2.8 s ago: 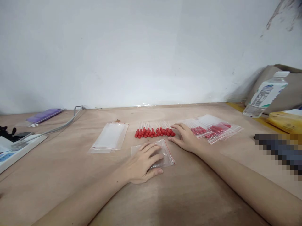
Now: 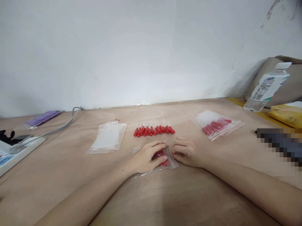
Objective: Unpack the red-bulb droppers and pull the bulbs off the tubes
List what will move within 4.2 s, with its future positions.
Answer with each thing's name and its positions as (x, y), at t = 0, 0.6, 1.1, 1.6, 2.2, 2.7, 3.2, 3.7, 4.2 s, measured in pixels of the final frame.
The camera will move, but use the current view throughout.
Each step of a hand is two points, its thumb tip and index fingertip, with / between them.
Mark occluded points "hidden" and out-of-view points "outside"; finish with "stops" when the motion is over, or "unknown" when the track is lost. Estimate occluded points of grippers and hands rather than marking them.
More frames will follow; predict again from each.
clear zip bag of droppers: (156, 159) (155, 159) (155, 160) (152, 159) (151, 157) (152, 156) (155, 153) stops
left hand: (166, 157)/(170, 145) (165, 152)/(169, 152) (165, 152)/(168, 154) (165, 150)/(164, 154) (155, 144)/(159, 145) (155, 165)/(157, 145) (157, 162)/(160, 142) (158, 161)/(161, 142) (158, 159)/(160, 142)
right hand: (173, 152)/(173, 156) (172, 153)/(173, 156) (172, 155)/(172, 157) (170, 153)/(171, 156) (173, 157)/(171, 156) (167, 152)/(162, 151) (165, 156)/(165, 149) (164, 150)/(161, 149) (166, 147)/(163, 147)

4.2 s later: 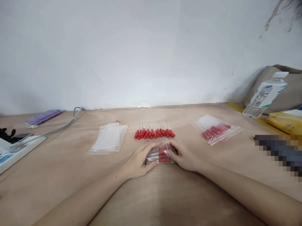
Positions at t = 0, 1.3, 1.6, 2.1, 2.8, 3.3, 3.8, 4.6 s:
bunch of red-bulb droppers: hidden (171, 149) (172, 150) (194, 134) (180, 129) (178, 130) stops
right hand: (166, 151)/(164, 150) (173, 151)/(170, 147) (176, 147)/(175, 145) (200, 131)/(198, 129) (177, 132)/(178, 130) (175, 134)/(177, 131) (178, 130)/(178, 132) (167, 162)/(169, 157)

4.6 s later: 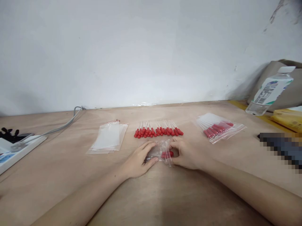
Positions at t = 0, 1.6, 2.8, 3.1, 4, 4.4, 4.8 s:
clear zip bag of droppers: (157, 153) (145, 165) (103, 128) (105, 139) stops
clear zip bag of droppers: (217, 127) (217, 127) (182, 151) (170, 160) (158, 163) (158, 163) (156, 165)
bunch of red-bulb droppers: (164, 154) (178, 129) hidden hidden hidden hidden hidden
left hand: (158, 159)/(160, 144) (159, 175)/(164, 151) (105, 123)/(99, 116) (109, 124)/(105, 117) (158, 169)/(167, 155) stops
right hand: (167, 161)/(169, 156) (182, 124)/(179, 124) unknown

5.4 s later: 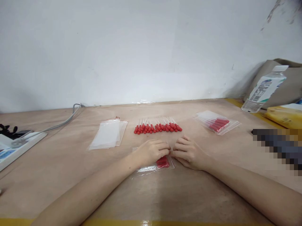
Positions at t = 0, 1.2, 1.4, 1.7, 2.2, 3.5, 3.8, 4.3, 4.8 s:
clear zip bag of droppers: (154, 159) (156, 152) (156, 152) (156, 151) (156, 153) hidden (156, 154) stops
bunch of red-bulb droppers: hidden hidden hidden (157, 149) (166, 147) (155, 121) (155, 124) (155, 126) hidden
left hand: (169, 153)/(168, 155) (154, 161)/(155, 141) (155, 159)/(157, 143) (155, 160)/(158, 145) (155, 161)/(158, 146) unknown
right hand: (174, 154)/(171, 156) (162, 154)/(160, 150) (162, 154)/(162, 148) (162, 152)/(160, 149) (171, 148)/(171, 143) (153, 126)/(151, 125) (158, 121)/(153, 121) (164, 127)/(164, 127) (167, 154)/(168, 153)

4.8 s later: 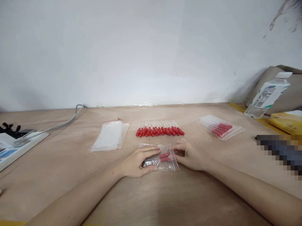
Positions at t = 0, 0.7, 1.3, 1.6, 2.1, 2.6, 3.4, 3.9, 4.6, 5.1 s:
clear zip bag of droppers: (159, 158) (160, 157) (155, 156) (153, 156) (150, 157) (150, 164) (110, 137) stops
clear zip bag of droppers: (219, 127) (219, 127) (219, 127) (219, 127) (219, 127) (219, 127) (216, 125) (201, 123) (161, 156) (160, 157)
bunch of red-bulb droppers: (160, 158) (172, 154) (171, 113) (161, 127) (161, 129) hidden hidden hidden hidden hidden
left hand: (157, 171)/(163, 152) (156, 162)/(163, 152) (160, 170)/(169, 157) (161, 174)/(169, 158) (161, 173)/(167, 157) (148, 153)/(144, 150) (131, 128)/(126, 127) (159, 123)/(158, 124) (159, 146)/(161, 144) (162, 168)/(168, 152)
right hand: (170, 158)/(171, 157) (177, 157)/(178, 151) (176, 116)/(175, 112) (162, 127)/(156, 127) (173, 169)/(165, 157) (174, 170)/(166, 160) (213, 128)/(214, 129) (200, 131)/(200, 134) (169, 153)/(166, 154) (177, 153)/(178, 154)

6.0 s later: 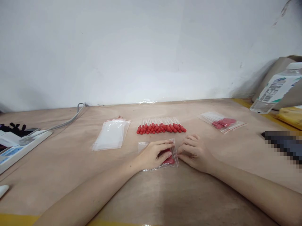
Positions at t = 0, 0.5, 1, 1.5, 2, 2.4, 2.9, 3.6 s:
left hand: (171, 153)/(177, 145) (171, 154)/(180, 148) (170, 154)/(174, 155) (171, 153)/(172, 155) (169, 152)/(169, 155) (164, 143)/(169, 141) (157, 159)/(159, 140) (158, 156)/(161, 143)
right hand: (178, 152)/(180, 155) (178, 153)/(179, 156) (177, 156)/(174, 158) (178, 159)/(176, 161) (175, 156)/(171, 149) (175, 150)/(174, 153) (168, 152)/(169, 148) (169, 154)/(167, 154)

